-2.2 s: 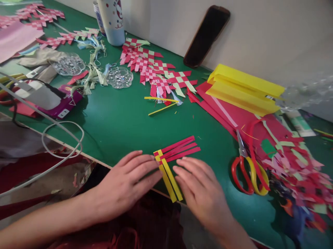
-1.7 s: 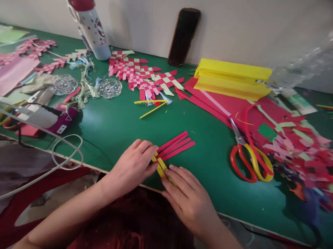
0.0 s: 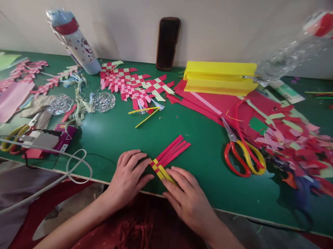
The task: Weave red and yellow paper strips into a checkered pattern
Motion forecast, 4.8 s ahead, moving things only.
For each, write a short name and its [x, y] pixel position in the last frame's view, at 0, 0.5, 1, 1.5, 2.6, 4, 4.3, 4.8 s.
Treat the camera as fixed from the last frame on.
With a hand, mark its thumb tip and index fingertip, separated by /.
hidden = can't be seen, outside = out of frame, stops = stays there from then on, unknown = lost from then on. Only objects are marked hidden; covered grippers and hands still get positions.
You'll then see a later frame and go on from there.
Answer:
woven red and yellow paper strips: [161, 163] [161, 164] [168, 165] stops
left hand: [150, 172]/[151, 159] [156, 167]/[152, 153] [151, 173]/[158, 172] [160, 171]/[160, 171] [163, 177]/[167, 168] [163, 167]/[176, 158] stops
right hand: [168, 189]/[161, 178] [168, 191]/[161, 180] [186, 181]/[175, 178] [179, 177]/[177, 178] [180, 175]/[179, 175] [181, 174]/[179, 172] [179, 177]/[174, 169] [180, 178]/[174, 170]

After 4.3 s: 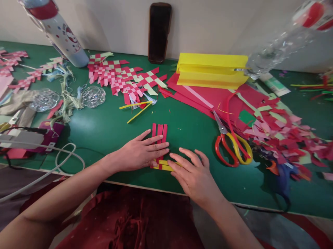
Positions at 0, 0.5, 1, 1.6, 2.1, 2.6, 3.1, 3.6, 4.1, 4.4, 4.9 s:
woven red and yellow paper strips: [163, 160] [163, 160] [162, 160] [159, 158] stops
left hand: [155, 162]/[169, 152] [155, 161]/[169, 151] [150, 172]/[158, 163] [147, 172]/[151, 163] [147, 175]/[155, 168] stops
right hand: [172, 170]/[166, 162] [172, 170]/[167, 163] [172, 170]/[167, 163] [165, 170]/[161, 164] [166, 164]/[161, 157] [152, 148]/[150, 147] [161, 153]/[160, 152] [157, 159]/[159, 157] [161, 155]/[160, 156] [161, 161]/[158, 159] [159, 143]/[157, 131]

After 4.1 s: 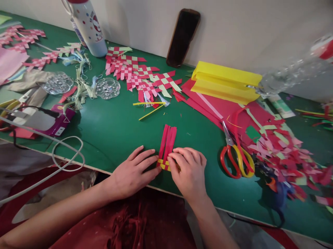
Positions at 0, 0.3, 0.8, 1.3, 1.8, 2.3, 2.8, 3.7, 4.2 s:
left hand: [152, 174]/[161, 169] [152, 175]/[161, 169] [152, 175]/[161, 169] [153, 176]/[161, 169] [153, 177]/[162, 169] [154, 176]/[161, 169] [156, 176]/[160, 171] [157, 175]/[161, 170] [155, 177]/[170, 169]
right hand: [170, 157]/[168, 157] [169, 163]/[166, 160] [169, 144]/[168, 133] [166, 154]/[163, 156] [166, 151]/[168, 153] [166, 149]/[167, 148] [170, 147]/[167, 135] [170, 165]/[168, 156] [175, 169]/[173, 159]

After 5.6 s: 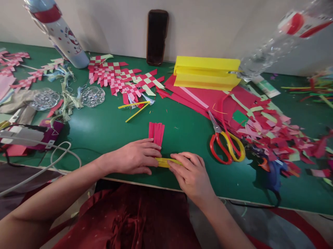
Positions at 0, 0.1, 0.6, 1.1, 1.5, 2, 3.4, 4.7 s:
left hand: [152, 173]/[158, 167] [151, 172]/[157, 166] [148, 156]/[162, 154] [154, 149]/[164, 146] [155, 149]/[163, 145] [154, 149]/[164, 145] [157, 163]/[158, 163] [148, 189]/[157, 165]
right hand: [172, 166]/[167, 163] [172, 166]/[167, 163] [172, 166]/[167, 163] [172, 166]/[167, 163] [167, 167]/[162, 161] [163, 166]/[160, 161] [183, 167]/[181, 164] [180, 177]/[178, 169]

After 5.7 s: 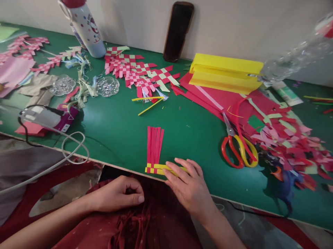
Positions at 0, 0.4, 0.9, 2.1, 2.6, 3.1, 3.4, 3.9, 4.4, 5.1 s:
woven red and yellow paper strips: [157, 163] [147, 177] [146, 169] [155, 145] [155, 147] [154, 148] [153, 149] [153, 149] [151, 149] [150, 148]
left hand: [146, 197]/[141, 202] [142, 191]/[148, 190] [150, 178]/[152, 185] [160, 152]/[161, 158] [161, 154]/[161, 158] [160, 150]/[163, 157] [159, 154]/[160, 157] [161, 159]/[159, 160] [157, 161]/[153, 159] [138, 168]/[148, 160]
right hand: [167, 178]/[163, 172] [163, 187]/[155, 184] [189, 174]/[187, 167] [167, 150]/[168, 156] [168, 150]/[170, 158] [164, 150]/[164, 164] [163, 150]/[163, 165] [163, 151]/[164, 164] [172, 150]/[175, 153] [166, 151]/[169, 154]

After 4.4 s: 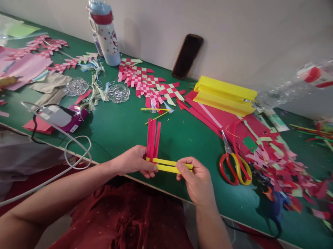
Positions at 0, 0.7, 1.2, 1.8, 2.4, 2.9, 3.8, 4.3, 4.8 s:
left hand: [163, 171]/[158, 169] [141, 176]/[152, 169] [143, 177]/[151, 167] [143, 177]/[150, 167] [144, 179]/[151, 168] [144, 179]/[150, 168] [143, 179]/[154, 166] stops
right hand: [177, 162]/[178, 165] [170, 162]/[172, 165] [166, 159]/[158, 153] [169, 160]/[156, 152] [161, 132]/[159, 125] [160, 132]/[161, 134] [166, 135]/[168, 130] [160, 140]/[163, 136] [159, 143]/[163, 127]

